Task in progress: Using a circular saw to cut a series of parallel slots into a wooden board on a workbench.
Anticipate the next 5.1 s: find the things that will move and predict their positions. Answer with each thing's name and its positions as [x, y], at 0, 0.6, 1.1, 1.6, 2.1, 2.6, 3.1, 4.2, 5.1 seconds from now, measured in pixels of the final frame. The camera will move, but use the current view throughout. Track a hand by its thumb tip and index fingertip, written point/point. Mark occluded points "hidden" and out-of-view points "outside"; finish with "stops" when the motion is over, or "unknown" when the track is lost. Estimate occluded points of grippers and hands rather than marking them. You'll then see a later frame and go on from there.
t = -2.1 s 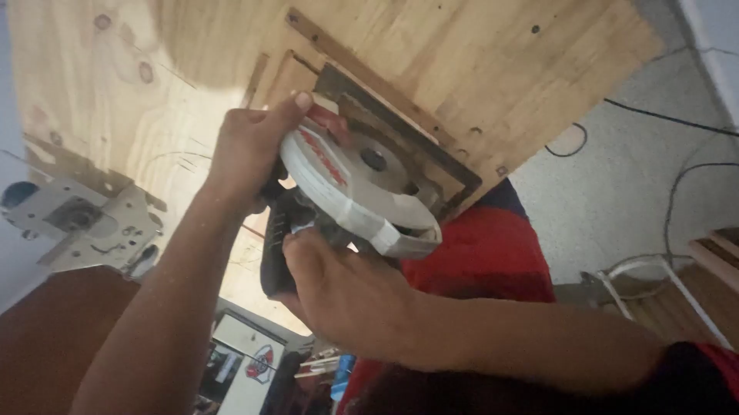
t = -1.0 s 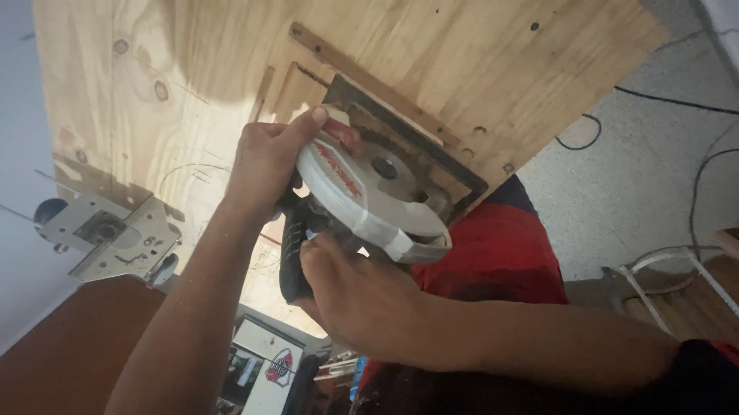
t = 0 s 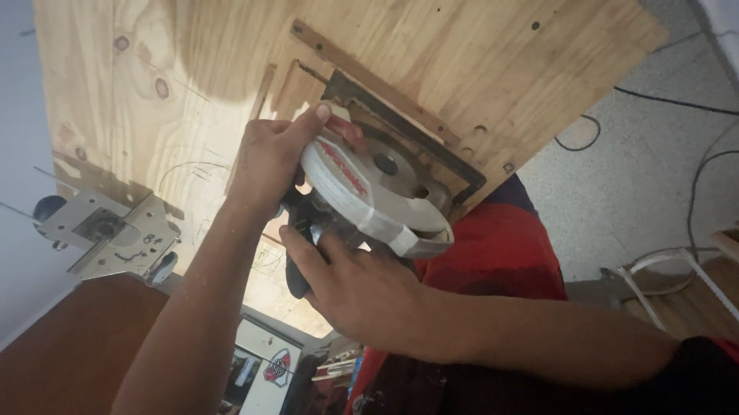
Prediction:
grey circular saw with black handle: [365, 193] [365, 190] [367, 188] [366, 186] [367, 186] [368, 185] [367, 185] [356, 175] [334, 163]
left hand: [327, 108]/[316, 163] [330, 103]/[353, 151] [328, 102]/[356, 148] [329, 104]/[356, 144] [330, 110]/[317, 168] [330, 107]/[323, 165] [327, 108]/[328, 159] [317, 91]/[343, 139] [289, 77]/[319, 124]
right hand: [311, 296]/[287, 231] [338, 272]/[295, 224] [335, 270]/[296, 226] [339, 268]/[295, 225] [335, 266]/[296, 226] [335, 268]/[297, 227] [336, 269]/[293, 229] [327, 261]/[279, 224] [318, 257]/[254, 216]

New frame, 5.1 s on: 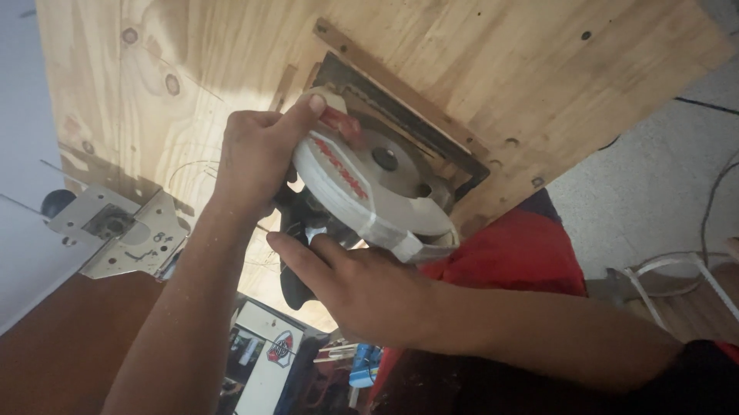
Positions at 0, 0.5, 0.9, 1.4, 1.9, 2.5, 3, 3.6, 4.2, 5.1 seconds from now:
grey circular saw with black handle: [363, 188] [349, 179] [333, 168] [318, 159] [307, 151] [299, 146] [299, 145] [297, 144] [298, 145] [353, 180]
left hand: [320, 97]/[349, 147] [306, 86]/[306, 144] [287, 72]/[311, 115] [268, 61]/[263, 122] [255, 48]/[263, 112] [245, 40]/[246, 106] [246, 40]/[234, 109] [242, 40]/[233, 106] [243, 36]/[275, 85] [313, 86]/[338, 123]
right hand: [340, 281]/[277, 241] [319, 276]/[256, 230] [307, 264]/[240, 222] [293, 261]/[222, 214] [284, 254]/[209, 203] [275, 246]/[198, 195] [274, 249]/[200, 195] [273, 249]/[196, 196] [273, 251]/[199, 197] [321, 280]/[264, 228]

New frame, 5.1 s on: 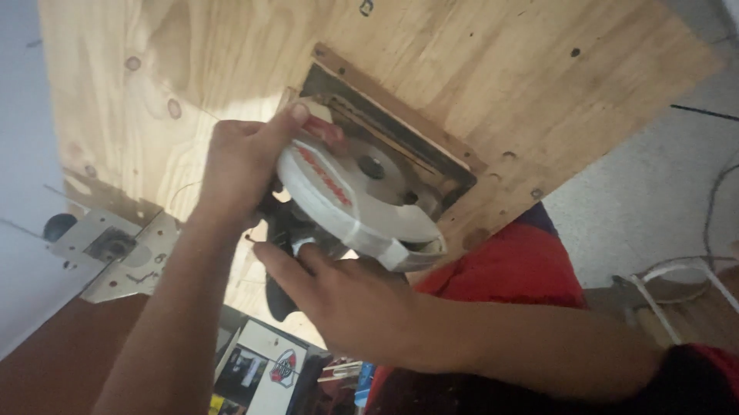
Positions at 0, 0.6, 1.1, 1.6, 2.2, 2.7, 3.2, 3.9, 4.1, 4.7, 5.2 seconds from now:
grey circular saw with black handle: [349, 197] [380, 214] [387, 216] [394, 221] [402, 225] [402, 223] [401, 226] [398, 231] [393, 238] stops
left hand: [307, 108]/[332, 142] [345, 129]/[371, 170] [348, 136]/[371, 169] [361, 140]/[382, 180] [372, 142]/[394, 184] [365, 147]/[358, 200] [365, 149]/[366, 200] [366, 150]/[387, 183] [358, 156]/[381, 198] [359, 158]/[379, 192] [364, 158]/[381, 196]
right hand: [319, 298]/[261, 247] [354, 322]/[296, 267] [355, 314]/[306, 271] [364, 317]/[314, 278] [370, 325]/[322, 281] [368, 326]/[325, 283] [371, 321]/[325, 281] [357, 329]/[312, 282] [353, 342]/[305, 292] [353, 329]/[308, 286] [354, 334]/[313, 285]

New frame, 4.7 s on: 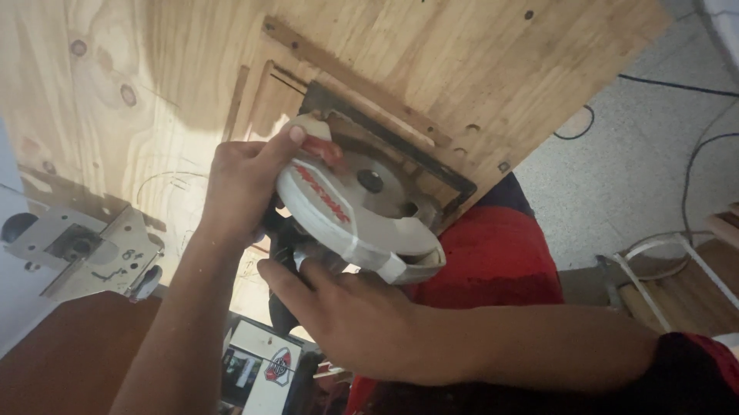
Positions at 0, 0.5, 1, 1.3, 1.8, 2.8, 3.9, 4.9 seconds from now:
grey circular saw with black handle: [348, 210] [352, 209] [354, 208] [355, 208] [354, 204] [344, 200] [292, 174] [253, 155]
left hand: [304, 125]/[332, 162] [310, 126]/[334, 167] [312, 124]/[341, 165] [311, 127]/[338, 166] [309, 124]/[339, 167] [296, 118]/[320, 158] [229, 79]/[268, 124] [185, 55]/[220, 100]
right hand: [315, 306]/[266, 264] [318, 311]/[273, 264] [325, 307]/[279, 266] [334, 312]/[279, 269] [332, 307]/[279, 271] [332, 302]/[266, 266] [291, 285]/[205, 246] [247, 266]/[158, 227]

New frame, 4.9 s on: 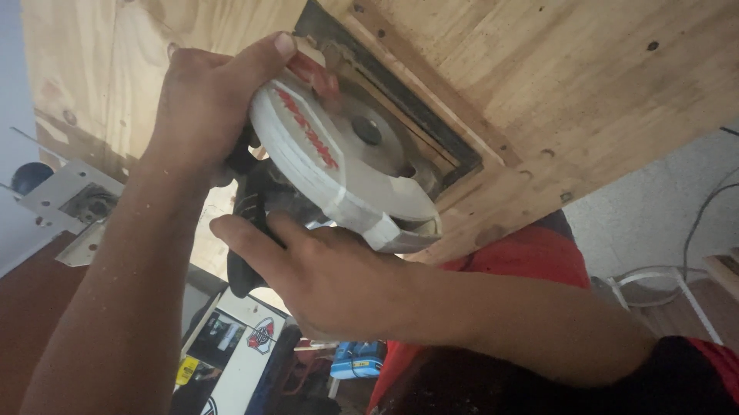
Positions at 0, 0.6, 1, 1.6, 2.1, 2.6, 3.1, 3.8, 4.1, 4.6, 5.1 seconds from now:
grey circular saw with black handle: [337, 163] [326, 154] [325, 153] [322, 150] [355, 202] [416, 242] stops
left hand: [291, 41]/[315, 97] [275, 31]/[260, 100] [276, 30]/[254, 101] [271, 27]/[247, 93] [304, 86]/[331, 132] [397, 149]/[406, 185] [402, 149]/[418, 196] [399, 148]/[404, 199] [391, 146]/[373, 205] [400, 148]/[416, 188] [389, 146]/[362, 207]
right hand: [304, 275]/[222, 227] [297, 270]/[211, 219] [290, 267]/[208, 220] [291, 266]/[205, 217] [294, 315]/[236, 271] [358, 378]/[313, 297] [352, 355]/[320, 289] [355, 364]/[327, 294] [353, 369]/[327, 295] [357, 381]/[322, 292] [350, 372]/[324, 293]

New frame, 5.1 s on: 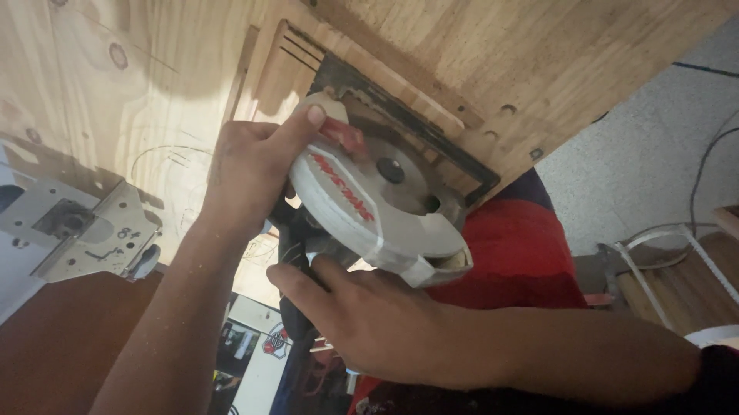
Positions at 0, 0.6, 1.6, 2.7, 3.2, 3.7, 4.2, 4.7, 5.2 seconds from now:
grey circular saw with black handle: [365, 203] [365, 199] [364, 196] [365, 196] [367, 197] [369, 199] [368, 197] [356, 191] [343, 185]
left hand: [319, 110]/[300, 177] [318, 106]/[352, 154] [320, 104]/[326, 167] [319, 106]/[306, 171] [324, 107]/[311, 177] [325, 110]/[296, 174] [324, 107]/[357, 152] [313, 99]/[292, 171] [295, 94]/[275, 163]
right hand: [317, 350]/[277, 271] [323, 340]/[283, 276] [320, 335]/[281, 276] [316, 342]/[283, 276] [314, 339]/[286, 278] [312, 352]/[286, 278] [304, 352]/[286, 278] [294, 344]/[274, 274] [304, 311]/[262, 269]

